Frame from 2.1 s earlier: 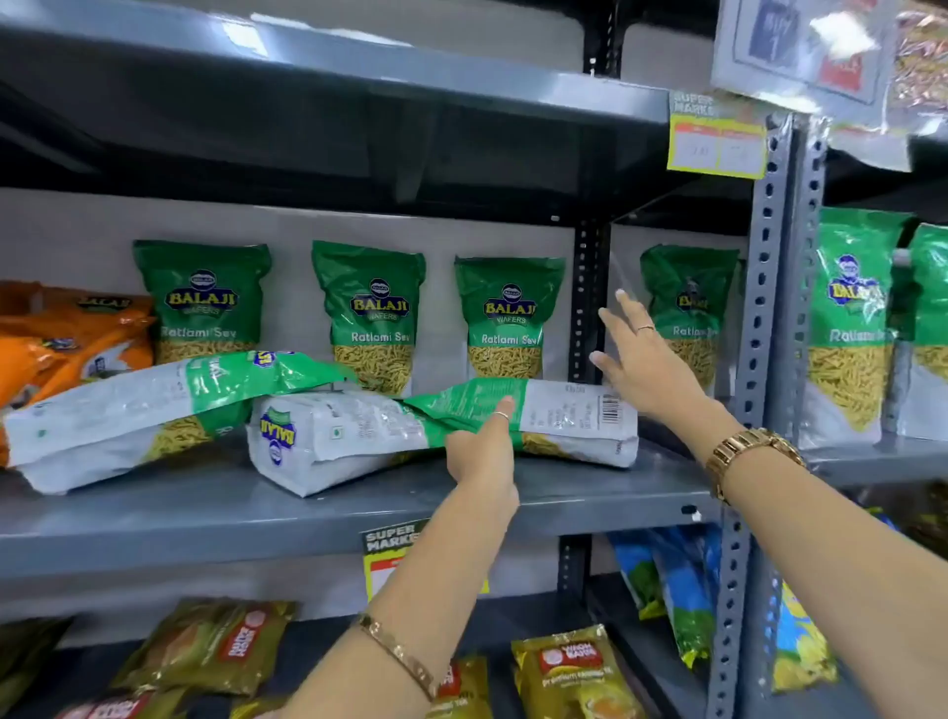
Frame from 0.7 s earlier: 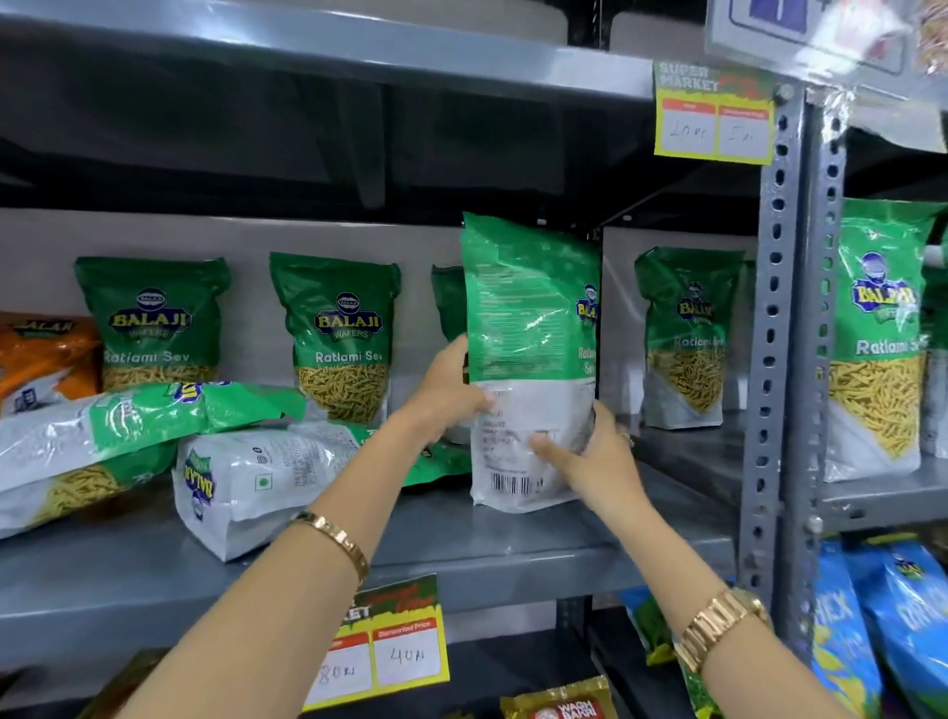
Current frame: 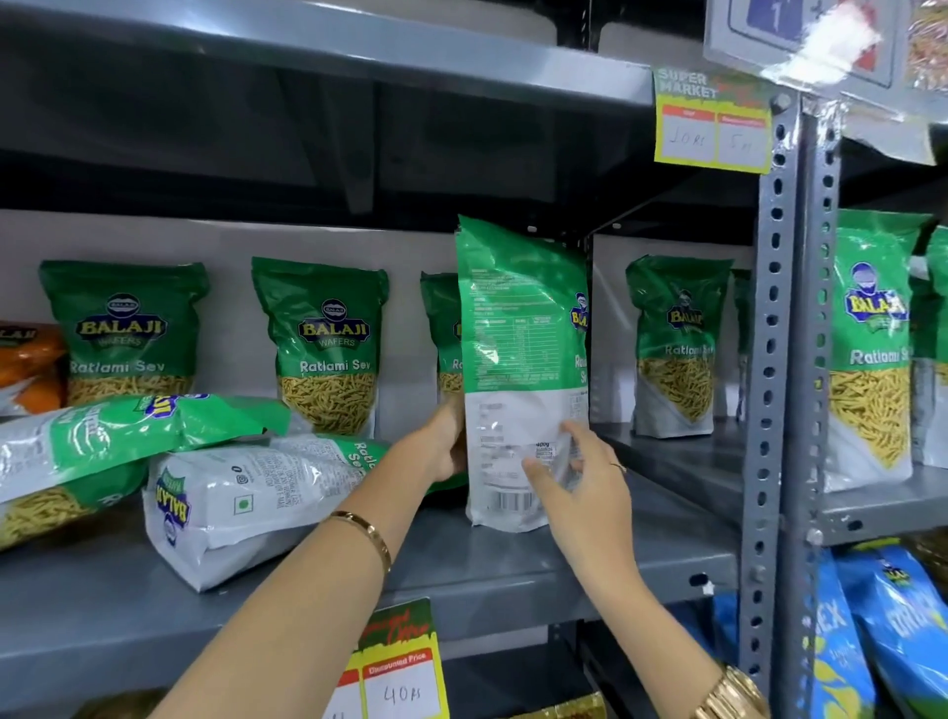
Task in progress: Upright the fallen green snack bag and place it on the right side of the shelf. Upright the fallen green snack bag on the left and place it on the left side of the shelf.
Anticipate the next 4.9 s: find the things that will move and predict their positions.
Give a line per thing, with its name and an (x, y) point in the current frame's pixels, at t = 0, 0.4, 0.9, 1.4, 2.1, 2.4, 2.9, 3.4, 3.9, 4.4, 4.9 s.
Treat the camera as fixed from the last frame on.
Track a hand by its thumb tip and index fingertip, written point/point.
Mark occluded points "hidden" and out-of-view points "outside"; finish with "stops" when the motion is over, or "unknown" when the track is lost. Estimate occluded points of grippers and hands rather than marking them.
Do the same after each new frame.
green and white Balaji snack bag: (523, 378) (537, 377) (546, 377) (531, 373) (545, 372) (556, 371) (561, 371) (561, 371) (561, 371) (561, 371) hidden
green and white Balaji snack bag: (96, 452) (96, 452) (96, 452) (96, 452) (96, 452) (96, 452) (96, 452) (88, 465) (134, 456) (136, 423) (67, 380)
left hand: (487, 394)/(511, 417) (506, 402)/(497, 412) (509, 398)/(510, 419) (531, 439)/(486, 435) (542, 460)/(486, 436) (555, 464)/(494, 446) (306, 410)/(296, 375) (109, 478)/(116, 380) outside outside (21, 522)/outside
right hand: (527, 454)/(557, 412) (568, 403)/(535, 423) (554, 459)/(573, 422) (591, 451)/(570, 442) (603, 460)/(583, 442) (617, 462)/(599, 441) (503, 412)/(513, 389) (325, 448)/(394, 468) (239, 379)/(277, 404) (204, 309)/(250, 302) (5, 203)/(9, 168)

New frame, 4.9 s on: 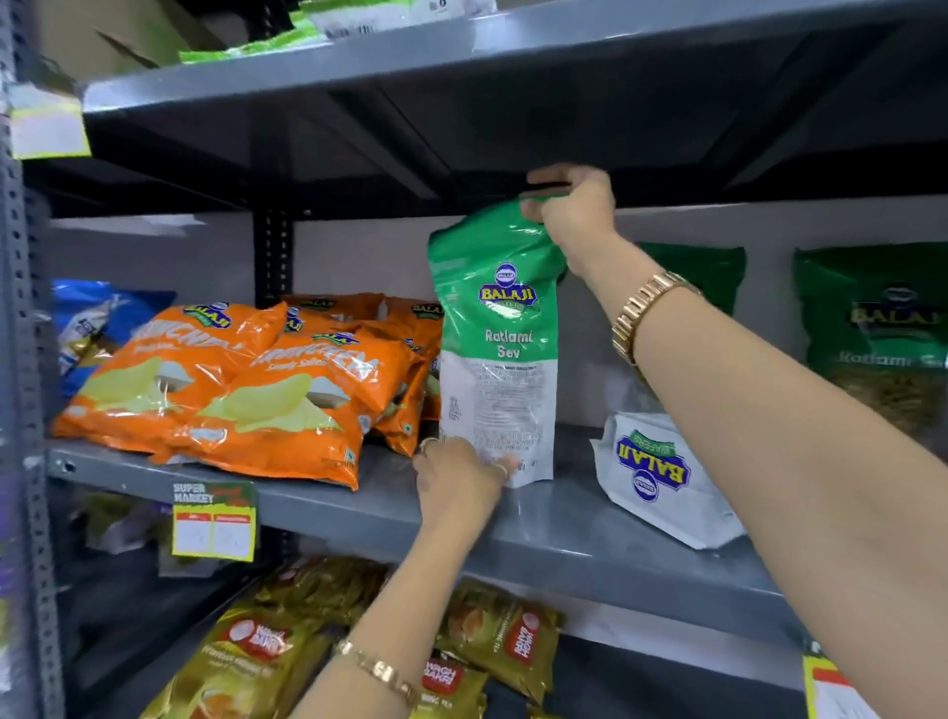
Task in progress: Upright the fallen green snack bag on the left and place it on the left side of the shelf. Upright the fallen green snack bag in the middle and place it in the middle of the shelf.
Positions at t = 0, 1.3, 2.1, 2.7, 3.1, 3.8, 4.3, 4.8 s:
green and white Balaji snack bag: (499, 348) (502, 342) (489, 346) (496, 347) (492, 347) (485, 345) stops
green and white Balaji snack bag: (681, 477) (681, 477) (681, 477) (681, 477) (681, 477) (681, 477) (681, 477) (705, 475)
left hand: (511, 454)/(466, 453) (434, 372)/(455, 391) (443, 377)/(441, 376) (443, 389)/(437, 386) (439, 397)/(438, 394) (476, 459)/(439, 386) (499, 422)/(430, 348) (634, 385)/(623, 416)
right hand: (521, 210)/(523, 182) (542, 363)/(551, 374) (519, 354)/(542, 384) (522, 370)/(544, 390) (528, 362)/(556, 374) (583, 295)/(570, 315) (726, 322)/(762, 319) (764, 429)/(888, 497)

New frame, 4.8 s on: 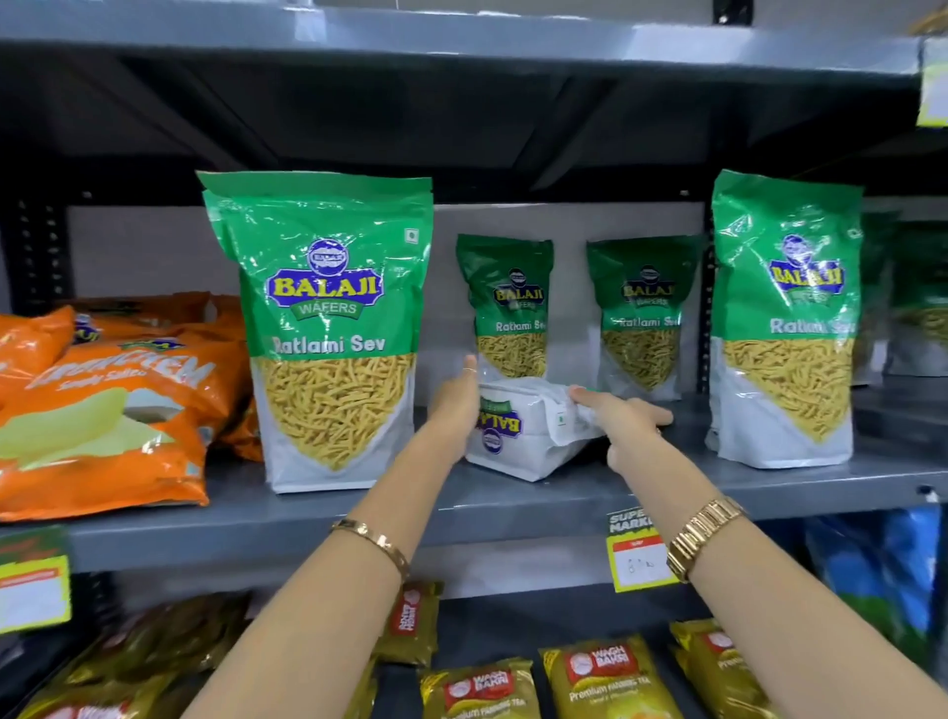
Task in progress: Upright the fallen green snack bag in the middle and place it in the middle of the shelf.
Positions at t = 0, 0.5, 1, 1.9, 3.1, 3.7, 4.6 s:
green and white Balaji snack bag: (536, 424) (560, 407) (554, 336) (561, 333) (541, 325) (553, 325) (560, 327)
left hand: (476, 357)/(471, 387) (505, 398)/(513, 401) (522, 434)/(507, 398) (512, 344)/(559, 362) (513, 372)/(478, 388) (517, 396)/(480, 412) (511, 388)/(472, 391)
right hand: (572, 381)/(650, 417) (576, 375)/(590, 384) (571, 387)/(591, 328) (579, 354)/(575, 365) (581, 341)/(570, 358) (603, 351)/(575, 373) (633, 374)/(610, 386)

